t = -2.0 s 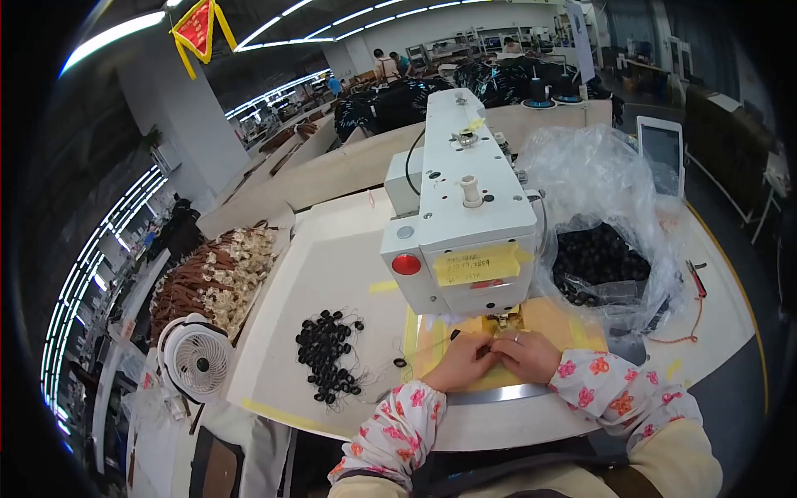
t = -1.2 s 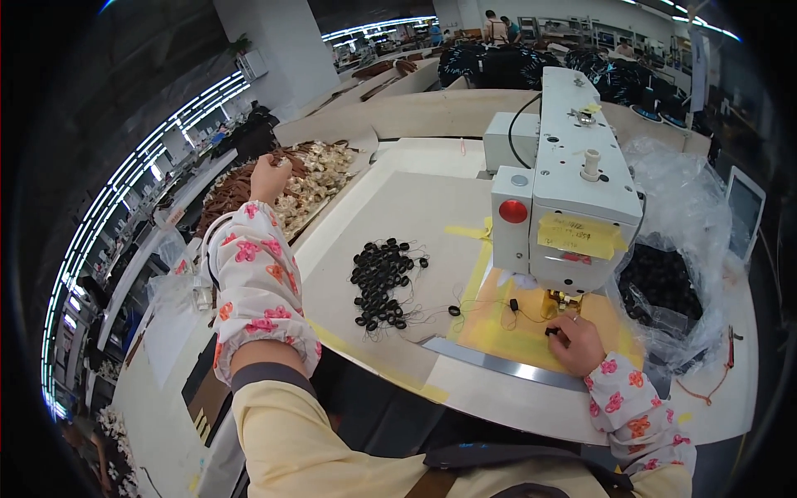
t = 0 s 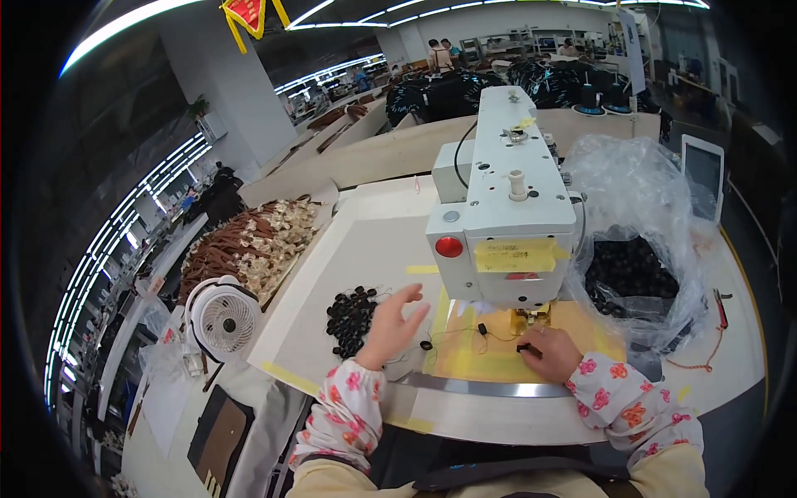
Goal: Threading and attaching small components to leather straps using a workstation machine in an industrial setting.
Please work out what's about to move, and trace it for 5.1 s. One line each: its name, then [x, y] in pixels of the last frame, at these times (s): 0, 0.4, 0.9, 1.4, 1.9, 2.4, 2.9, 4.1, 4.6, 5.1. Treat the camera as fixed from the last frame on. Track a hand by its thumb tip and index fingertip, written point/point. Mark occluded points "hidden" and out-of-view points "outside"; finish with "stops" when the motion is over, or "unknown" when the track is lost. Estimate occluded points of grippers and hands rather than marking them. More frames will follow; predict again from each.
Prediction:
small black leather loop: [523, 347] [522, 348] [524, 347] [524, 344] [527, 344] [529, 330] hidden [522, 317] stops
left hand: [413, 301]/[400, 275] [444, 334]/[451, 317] [442, 338]/[452, 317] [422, 327]/[416, 308] [420, 319]/[413, 305] [513, 326]/[510, 319] [525, 329]/[518, 330] [518, 320]/[512, 320] stops
right hand: [524, 353]/[523, 345] [525, 354]/[525, 346] [530, 355]/[528, 347] [529, 349]/[528, 343] [528, 350]/[527, 341] [531, 334]/[535, 324] [528, 335]/[531, 326] [533, 319]/[535, 316] stops

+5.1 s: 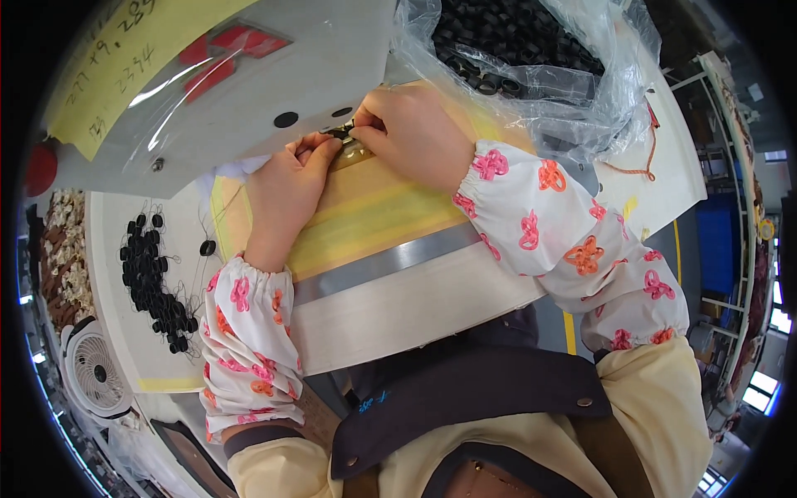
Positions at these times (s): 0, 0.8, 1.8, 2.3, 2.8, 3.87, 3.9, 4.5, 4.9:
small black leather loop: hidden hidden [346, 156] [350, 149] [349, 132] [354, 127] [351, 126] [356, 125] [358, 125]
left hand: [334, 141]/[323, 147] [337, 144]/[326, 150] [336, 154]/[329, 156] [341, 162]/[337, 149] [337, 142]/[331, 143] [341, 136]/[330, 139] [340, 137]/[329, 140] [341, 135]/[332, 143] [344, 131]/[331, 138]
right hand: [362, 127]/[370, 121] [367, 130]/[376, 125] [366, 165]/[361, 154] [359, 150]/[367, 136] [365, 132]/[368, 123] [371, 125]/[376, 118] stops

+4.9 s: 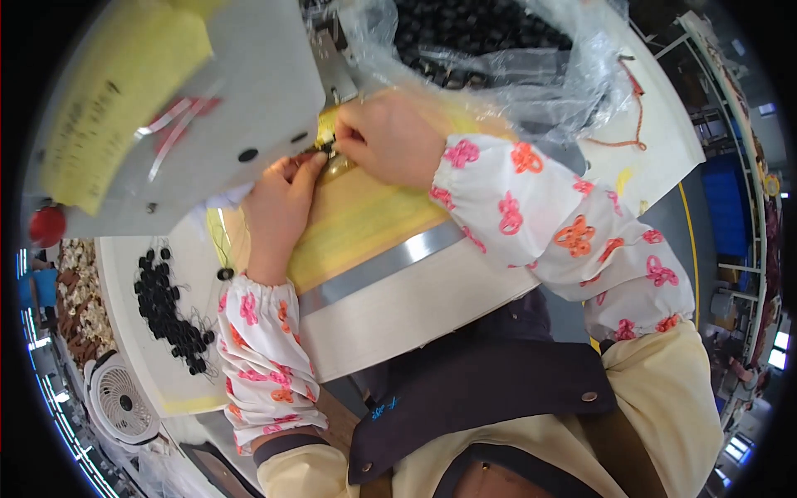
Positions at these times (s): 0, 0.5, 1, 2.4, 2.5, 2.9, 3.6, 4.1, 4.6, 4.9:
small black leather loop: [327, 147] [251, 233] [208, 249] stops
small black leather loop: hidden hidden hidden [338, 167] [342, 172] [334, 164] [321, 153] [323, 149] [327, 145] [320, 145]
left hand: [320, 152]/[311, 160] [242, 226]/[241, 244] [225, 231]/[215, 214] [315, 184]/[322, 182] [322, 186]/[327, 186] [334, 193]/[328, 193] [321, 166]/[309, 165] [318, 158]/[311, 160] [318, 155]/[308, 166] [313, 159]/[304, 168]
right hand: [341, 143]/[351, 134] [373, 67]/[380, 61] [422, 43]/[421, 33] [345, 176]/[335, 155] [344, 183]/[333, 164] [340, 199]/[324, 193] [338, 153]/[336, 142] [339, 147]/[337, 137] [340, 142]/[345, 134] [341, 143]/[347, 140]

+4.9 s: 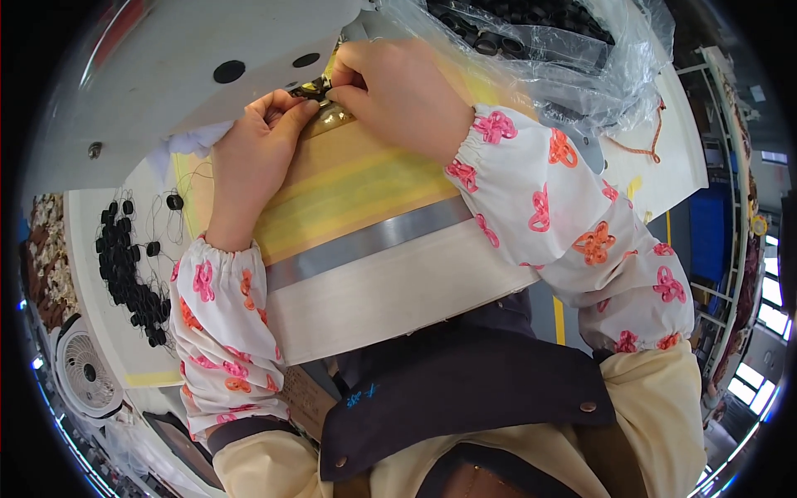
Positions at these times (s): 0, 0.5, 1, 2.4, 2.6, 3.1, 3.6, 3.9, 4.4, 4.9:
small black leather loop: [319, 88] [324, 83] [209, 195] stops
small black leather loop: hidden hidden [338, 107] [323, 96] [324, 97] [324, 97] [325, 99] [327, 96] stops
left hand: [310, 102]/[297, 112] [315, 93]/[298, 103] [346, 162]/[347, 151] [320, 108]/[307, 108] [313, 104]/[306, 109] [311, 102]/[302, 110] [313, 103]/[304, 114] [314, 99]/[303, 110] [312, 102]/[302, 114] [315, 96]/[302, 106]
right hand: [347, 87]/[355, 85] [349, 81]/[356, 77] [346, 116]/[364, 110] [342, 95]/[347, 84] [346, 90]/[349, 84] [351, 87]/[352, 81] [354, 90]/[355, 83] [355, 85]/[358, 81] [350, 87]/[360, 85] [344, 85]/[356, 81]

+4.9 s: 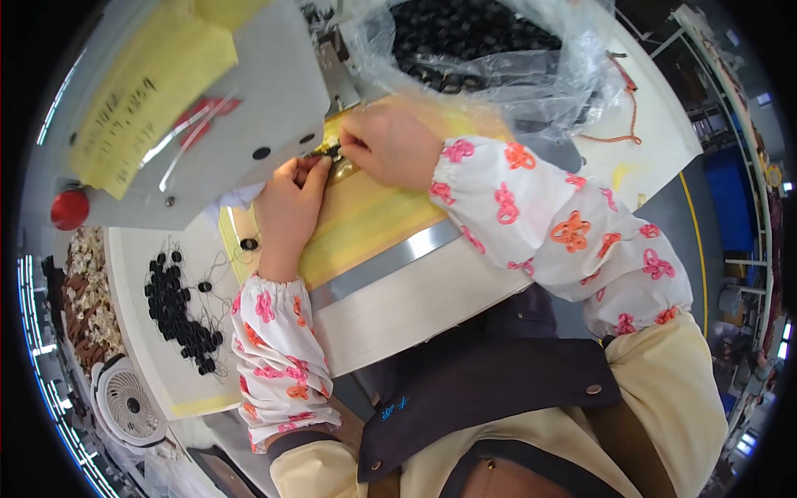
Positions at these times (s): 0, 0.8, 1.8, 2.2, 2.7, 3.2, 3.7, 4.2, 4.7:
small black leather loop: [333, 152] [230, 262] stops
small black leather loop: hidden hidden [339, 177] [335, 170] [331, 163] [328, 157] [326, 155] [330, 153] [332, 151]
left hand: [323, 158]/[315, 168] [316, 184]/[304, 172] [313, 179]/[314, 173] [341, 196]/[339, 187] [337, 185]/[329, 181] [329, 165]/[318, 166] [323, 161]/[315, 164] stops
right hand: [345, 146]/[354, 141] [413, 48]/[413, 35] [352, 179]/[336, 150] [350, 202]/[315, 187] [342, 182]/[341, 165] [348, 154]/[345, 144] [343, 150]/[343, 143] [345, 147]/[347, 141] [347, 146]/[352, 139]

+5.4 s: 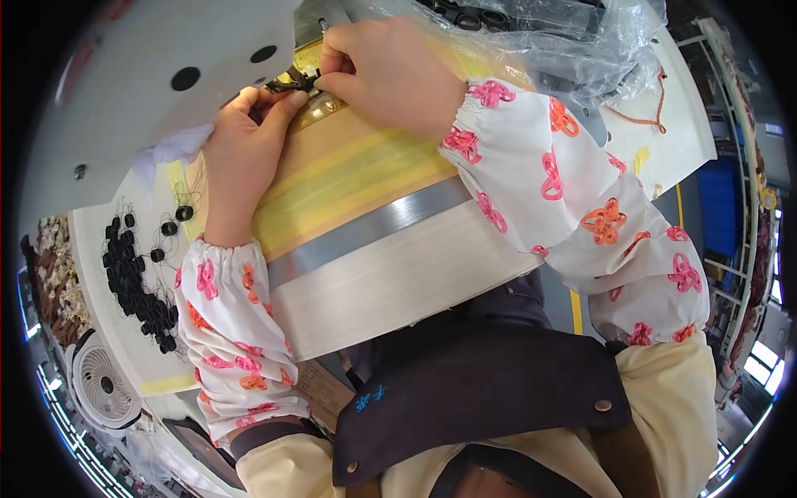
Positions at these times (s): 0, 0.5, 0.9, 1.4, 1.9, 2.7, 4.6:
small black leather loop: [306, 82] [186, 217] [186, 217] [186, 217] [186, 217] [186, 217] hidden
small black leather loop: hidden hidden [350, 155] [318, 118] [307, 103] [308, 100] [228, 183]
left hand: [298, 95]/[284, 106] [338, 154]/[341, 141] [304, 126]/[309, 125] [312, 138]/[310, 119] [305, 118]/[296, 116] [295, 110]/[290, 118] [213, 186]/[210, 209]
right hand: [326, 76]/[339, 68] [342, 111]/[355, 99] [350, 169]/[346, 160] [323, 124]/[332, 111] [325, 104]/[330, 92] [329, 92]/[334, 86] [378, 26]/[395, 22]

